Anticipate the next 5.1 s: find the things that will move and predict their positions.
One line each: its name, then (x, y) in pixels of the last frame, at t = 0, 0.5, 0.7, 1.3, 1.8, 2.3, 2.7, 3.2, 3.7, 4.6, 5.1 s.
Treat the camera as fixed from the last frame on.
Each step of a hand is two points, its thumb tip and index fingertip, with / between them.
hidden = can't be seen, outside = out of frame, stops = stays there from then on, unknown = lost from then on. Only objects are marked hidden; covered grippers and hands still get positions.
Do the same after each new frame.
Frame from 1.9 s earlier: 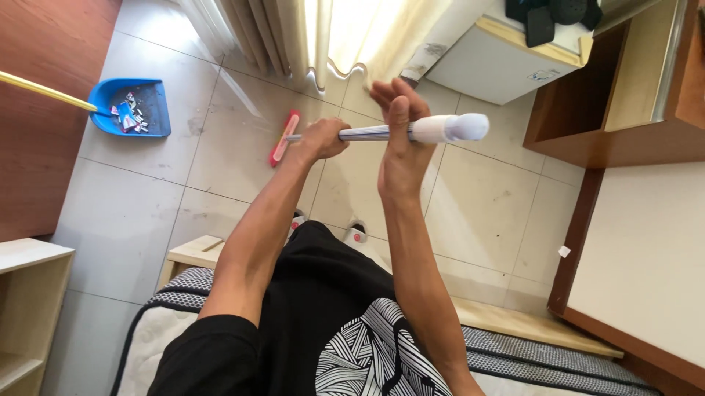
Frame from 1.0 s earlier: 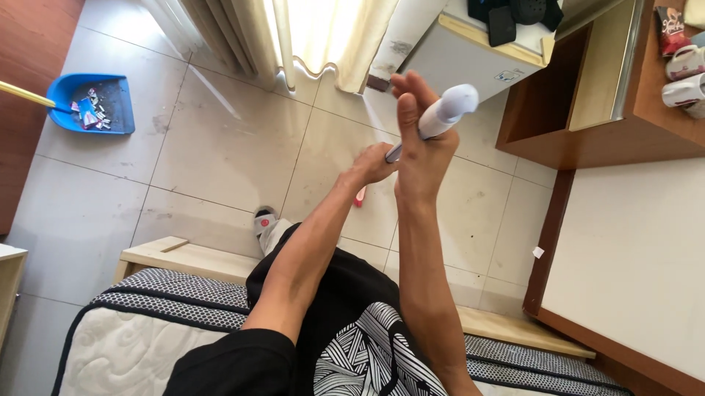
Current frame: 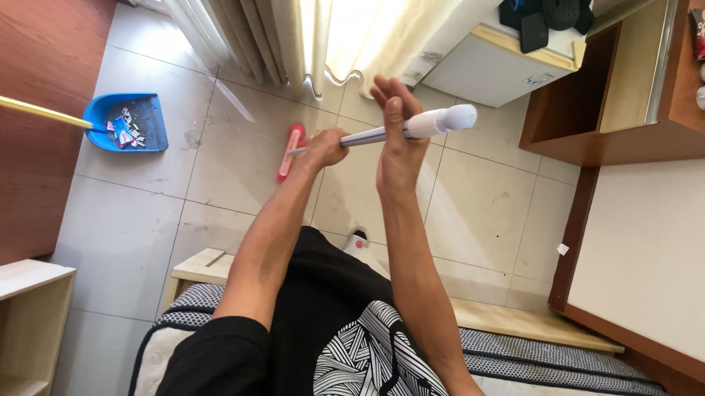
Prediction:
pink broom with pale lavender handle: (352, 140) (317, 133) (310, 130) (309, 130) (365, 130) (435, 131) (450, 130) (418, 116) (376, 102) (320, 106) (316, 110)
left hand: (343, 148)/(352, 145) (314, 138)/(325, 132) (306, 136)/(316, 129) (311, 137)/(306, 121) (363, 137)/(362, 120) (429, 140)/(420, 140) (444, 135)/(437, 139) (412, 130)/(410, 128) (374, 122)/(374, 119) (317, 122)/(319, 125) (310, 122)/(314, 122)
right hand: (392, 103)/(391, 82) (351, 97)/(350, 73) (339, 100)/(337, 78) (344, 95)/(338, 80) (424, 81)/(409, 63) (486, 74)/(470, 57) (484, 71)/(468, 57) (441, 64)/(426, 55) (393, 38)/(379, 29) (345, 64)/(334, 55) (348, 76)/(337, 63)

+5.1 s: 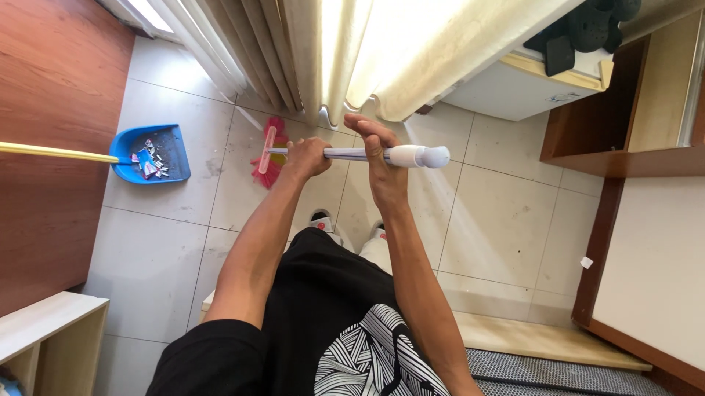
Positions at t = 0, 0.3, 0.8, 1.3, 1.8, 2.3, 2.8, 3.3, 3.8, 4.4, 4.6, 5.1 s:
pink broom with pale lavender handle: (334, 153) (332, 152) (365, 144) (432, 141) (444, 136) (406, 140) (365, 138) (336, 129) (321, 130) (328, 135) (332, 141) (367, 197)
left hand: (326, 156)/(330, 155) (323, 156)/(326, 155) (361, 145)/(359, 144) (430, 140)/(422, 139) (433, 135)/(427, 139) (395, 143)/(393, 142) (369, 143)/(365, 139) (341, 137)/(337, 135) (326, 138)/(326, 135) (332, 140)/(329, 135) (339, 142)/(335, 138) (358, 177)/(356, 161)
right hand: (370, 138)/(358, 123) (372, 140)/(359, 127) (424, 118)/(408, 101) (479, 110)/(465, 88) (484, 101)/(466, 87) (447, 110)/(429, 97) (378, 103)/(360, 91) (340, 87)/(330, 70) (335, 92)/(329, 74) (347, 99)/(336, 79) (353, 102)/(343, 82) (412, 181)/(392, 130)

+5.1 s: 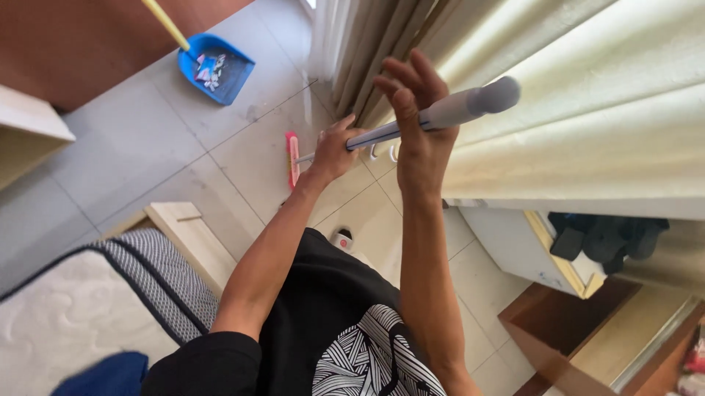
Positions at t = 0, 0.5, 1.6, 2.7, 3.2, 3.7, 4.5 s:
pink broom with pale lavender handle: (358, 141) (306, 182) (246, 180) (259, 131) (234, 156) (202, 184) (258, 162)
left hand: (362, 145)/(370, 132) (310, 179)/(313, 160) (261, 178)/(262, 167) (281, 131)/(282, 117) (246, 160)/(254, 144) (219, 187)/(201, 170) (273, 160)/(257, 153)
right hand: (400, 94)/(414, 57) (350, 131)/(351, 91) (214, 144)/(204, 107) (228, 84)/(212, 45) (242, 118)/(238, 91) (193, 170)/(188, 147) (249, 150)/(234, 115)

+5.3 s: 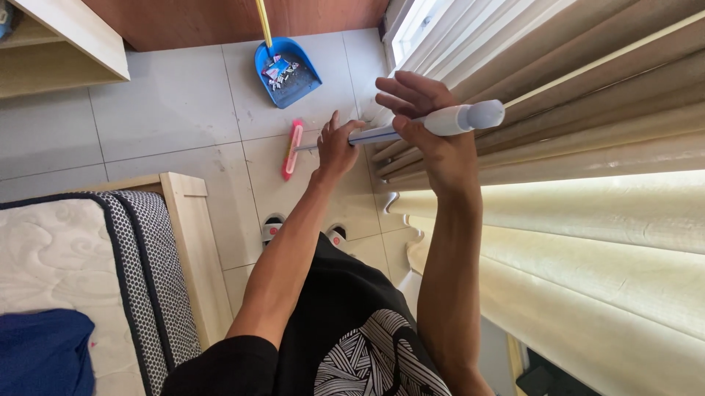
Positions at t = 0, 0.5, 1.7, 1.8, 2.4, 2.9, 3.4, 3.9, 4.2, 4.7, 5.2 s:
pink broom with pale lavender handle: (360, 137) (327, 129) (237, 103) (247, 104) (302, 122) (335, 129) (312, 126) (247, 132) (209, 136) (153, 151) (186, 115)
left hand: (356, 139)/(362, 122) (322, 131)/(331, 113) (252, 108)/(249, 93) (263, 113)/(262, 99) (306, 131)/(310, 116) (334, 138)/(343, 121) (310, 133)/(323, 115) (255, 138)/(260, 116) (219, 139)/(221, 118) (169, 152)/(155, 139) (205, 119)/(186, 106)
right hand: (395, 121)/(401, 74) (373, 112)/(381, 70) (226, 89)/(225, 57) (240, 88)/(241, 56) (309, 112)/(317, 74) (360, 126)/(372, 82) (363, 121)/(381, 76) (278, 124)/(290, 76) (235, 129)/(242, 85) (151, 124)/(176, 86) (188, 82)/(198, 33)

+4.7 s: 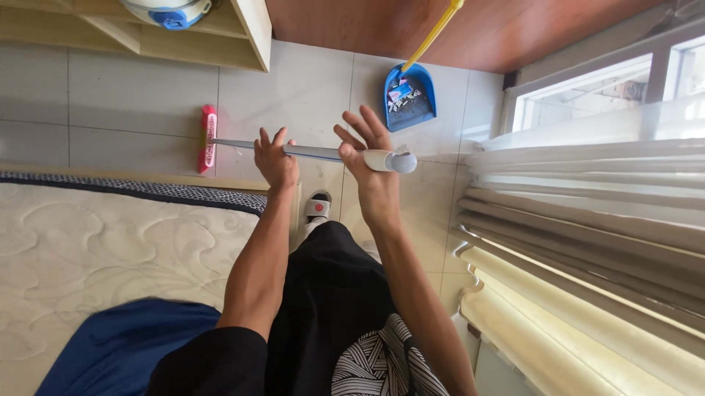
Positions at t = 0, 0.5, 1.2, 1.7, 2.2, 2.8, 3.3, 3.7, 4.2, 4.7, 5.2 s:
pink broom with pale lavender handle: (297, 151) (337, 122) (406, 108) (379, 107) (361, 117) (406, 144) (384, 171) (391, 186) (399, 195) (400, 172) (396, 144)
left hand: (292, 142)/(283, 127) (332, 117)/(318, 101) (384, 117)/(389, 90) (358, 116)/(368, 89) (345, 120)/(351, 105) (383, 136)/(393, 126) (374, 157)/(381, 148) (376, 174)/(388, 165) (384, 178)/(400, 169) (386, 157)/(403, 145) (378, 135)/(397, 105)
right hand: (341, 148)/(362, 109) (387, 114)/(410, 66) (487, 86)/(513, 45) (475, 98)/(488, 67) (428, 134)/(431, 105) (500, 180)/(526, 142) (432, 242)/(439, 209) (426, 263)/(433, 231) (442, 267)/(454, 235) (446, 255)/(458, 219) (440, 211)/(454, 178)

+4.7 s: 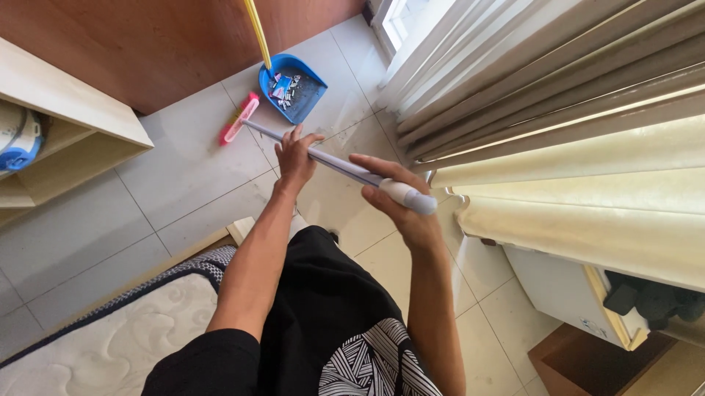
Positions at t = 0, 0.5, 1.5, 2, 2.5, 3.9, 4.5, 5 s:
pink broom with pale lavender handle: (319, 156) (306, 134) (342, 146) (363, 160) (406, 179) (376, 185) (415, 172) (464, 191)
left hand: (314, 155)/(322, 139) (298, 140)/(301, 107) (330, 153)/(342, 126) (351, 167)/(365, 144) (399, 176)/(402, 156) (366, 182)/(368, 177) (410, 169)/(410, 165) (441, 188)/(458, 181)
right hand: (363, 192)/(361, 160) (345, 161)/(346, 132) (396, 145)/(436, 100) (428, 156)/(464, 126) (475, 194)/(510, 166) (454, 174)/(471, 156) (475, 168)/(499, 156) (582, 209)/(611, 206)

